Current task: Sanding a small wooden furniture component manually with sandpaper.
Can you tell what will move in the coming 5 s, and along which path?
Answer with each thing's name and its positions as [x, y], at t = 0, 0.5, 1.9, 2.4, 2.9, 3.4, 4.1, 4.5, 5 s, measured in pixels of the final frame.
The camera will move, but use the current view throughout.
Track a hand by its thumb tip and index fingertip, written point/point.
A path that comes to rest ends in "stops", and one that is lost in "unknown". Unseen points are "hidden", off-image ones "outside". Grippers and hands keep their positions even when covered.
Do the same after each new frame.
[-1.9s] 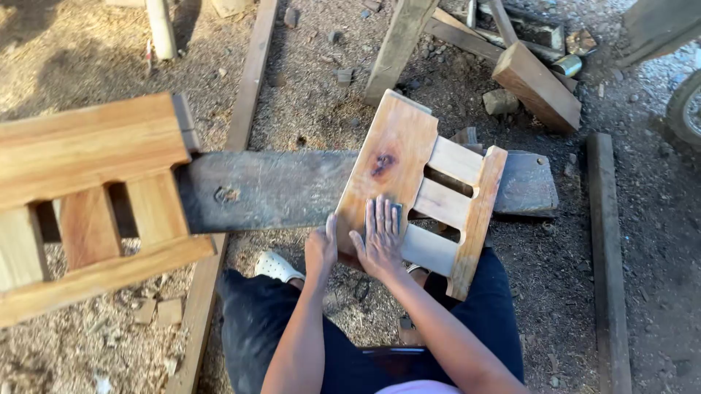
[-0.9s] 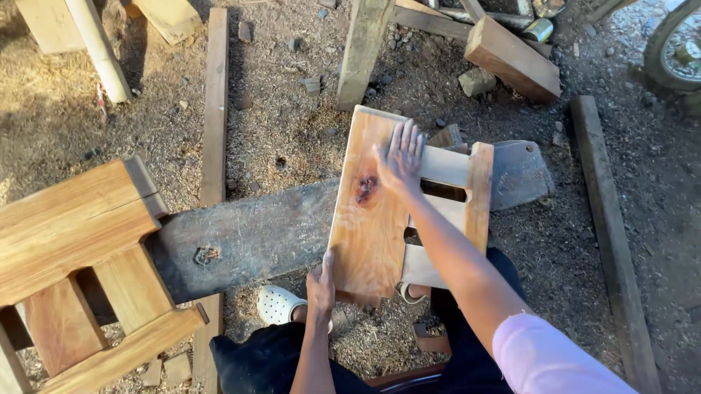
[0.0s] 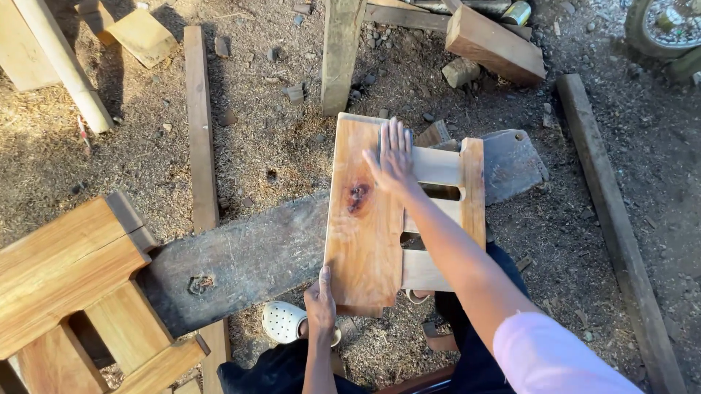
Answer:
small gray sandpaper piece: [394, 143] [386, 193] [384, 218] [390, 186] [399, 135] [374, 263] [396, 133] [378, 272] [389, 148]
left hand: [324, 269]/[328, 297] [321, 269]/[327, 294] [323, 271]/[324, 304] [322, 273]/[324, 301] [325, 266]/[327, 297] [321, 273]/[334, 280] [328, 265]/[332, 292] [328, 267]/[341, 270] [329, 264]/[342, 277]
right hand: [365, 150]/[387, 122] [355, 204]/[379, 172] [353, 237]/[375, 202] [361, 199]/[383, 166] [367, 138]/[394, 110] [344, 289]/[365, 247] [369, 139]/[393, 110] [351, 289]/[370, 249] [361, 162]/[384, 128]

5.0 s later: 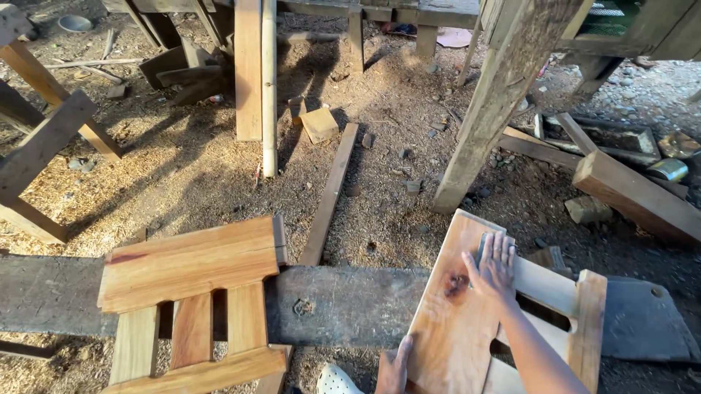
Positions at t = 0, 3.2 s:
left hand: [408, 339]/[415, 359] [395, 337]/[398, 343]

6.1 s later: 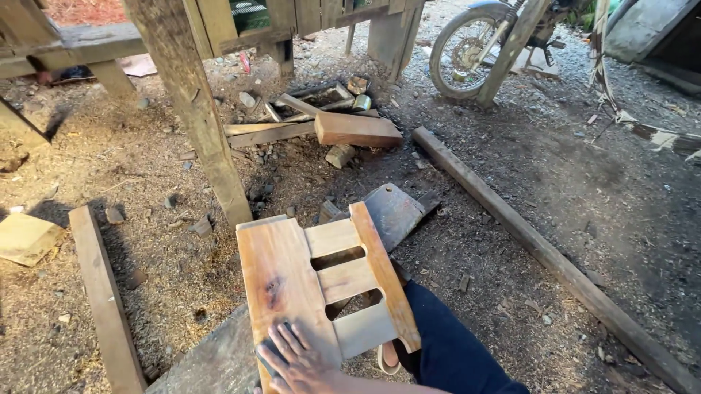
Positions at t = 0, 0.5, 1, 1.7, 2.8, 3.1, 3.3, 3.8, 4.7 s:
small gray sandpaper piece: [278, 347] [262, 224] [265, 271] [253, 262] [270, 336] [252, 243] [248, 223] [266, 351] [263, 380]
right hand: [273, 382]/[262, 345] [247, 235]/[247, 210] [252, 296]/[253, 263] [242, 281]/[238, 251] [261, 361]/[249, 328] [241, 260]/[240, 231] [235, 234]/[236, 209] [254, 379]/[247, 339] outside/[252, 368]

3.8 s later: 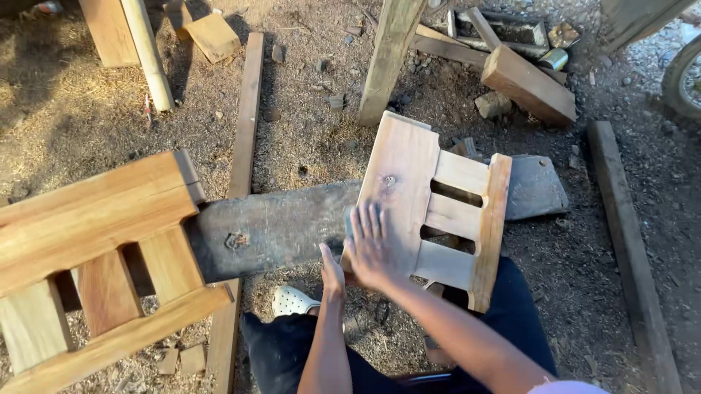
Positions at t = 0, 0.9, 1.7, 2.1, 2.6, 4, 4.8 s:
small gray sandpaper piece: [364, 224] [351, 242] [354, 228] [379, 131] [375, 171] [365, 209] [391, 124]
left hand: [319, 245]/[341, 246] [310, 248]/[356, 245] [314, 246]/[362, 249] [336, 248]/[340, 259] [324, 244]/[329, 247] [320, 243]/[324, 242] [320, 250]/[345, 264]
right hand: [346, 237]/[356, 206] [336, 261]/[349, 228] [340, 241]/[355, 211] [364, 138]/[380, 113] [359, 183]/[375, 155] [349, 226]/[364, 193] [376, 132]/[390, 107]

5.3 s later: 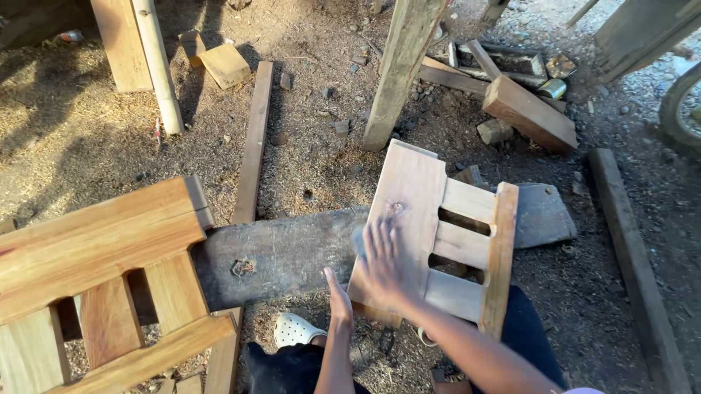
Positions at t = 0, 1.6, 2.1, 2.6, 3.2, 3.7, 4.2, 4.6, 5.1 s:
small gray sandpaper piece: [371, 241] [388, 225] [403, 145] [403, 191] [390, 237] [407, 150] [402, 165] [381, 268] [397, 156]
right hand: [359, 257]/[372, 223] [378, 242]/[388, 211] [390, 153]/[401, 128] [390, 205]/[408, 179] [376, 247]/[387, 216] [391, 151]/[403, 130] [384, 170]/[400, 145] [360, 282]/[370, 249] [384, 160]/[391, 137]

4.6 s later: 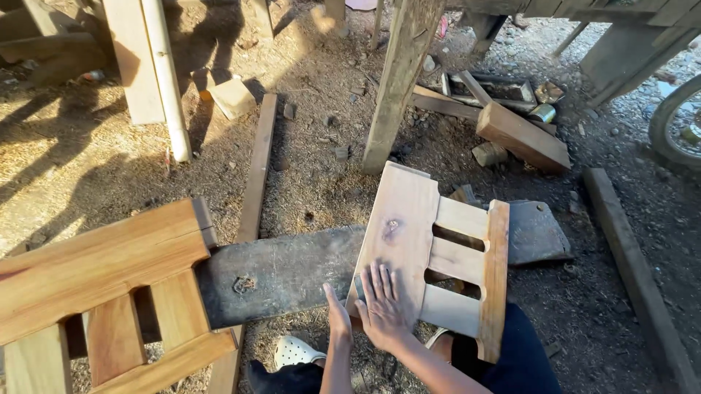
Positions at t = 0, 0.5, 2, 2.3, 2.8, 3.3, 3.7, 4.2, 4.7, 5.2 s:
small gray sandpaper piece: [379, 285] [393, 180] [345, 267] [356, 218] [353, 279] [386, 181] [389, 192] [373, 268] [389, 278] [410, 224]
left hand: [325, 287]/[332, 288] [326, 290]/[332, 298] [312, 290]/[347, 285] [315, 288]/[358, 294] [317, 291]/[358, 292] [323, 295]/[359, 306] [323, 293]/[326, 295] [317, 291]/[349, 297] [312, 289]/[348, 297] [315, 288]/[358, 294]
right hand: [360, 299]/[368, 266] [381, 183]/[387, 162] [331, 278]/[345, 246] [342, 225]/[358, 200] [342, 291]/[356, 258] [373, 188]/[387, 164] [376, 204]/[391, 180] [363, 281]/[373, 248] [378, 292]/[391, 258] [398, 238]/[413, 213]

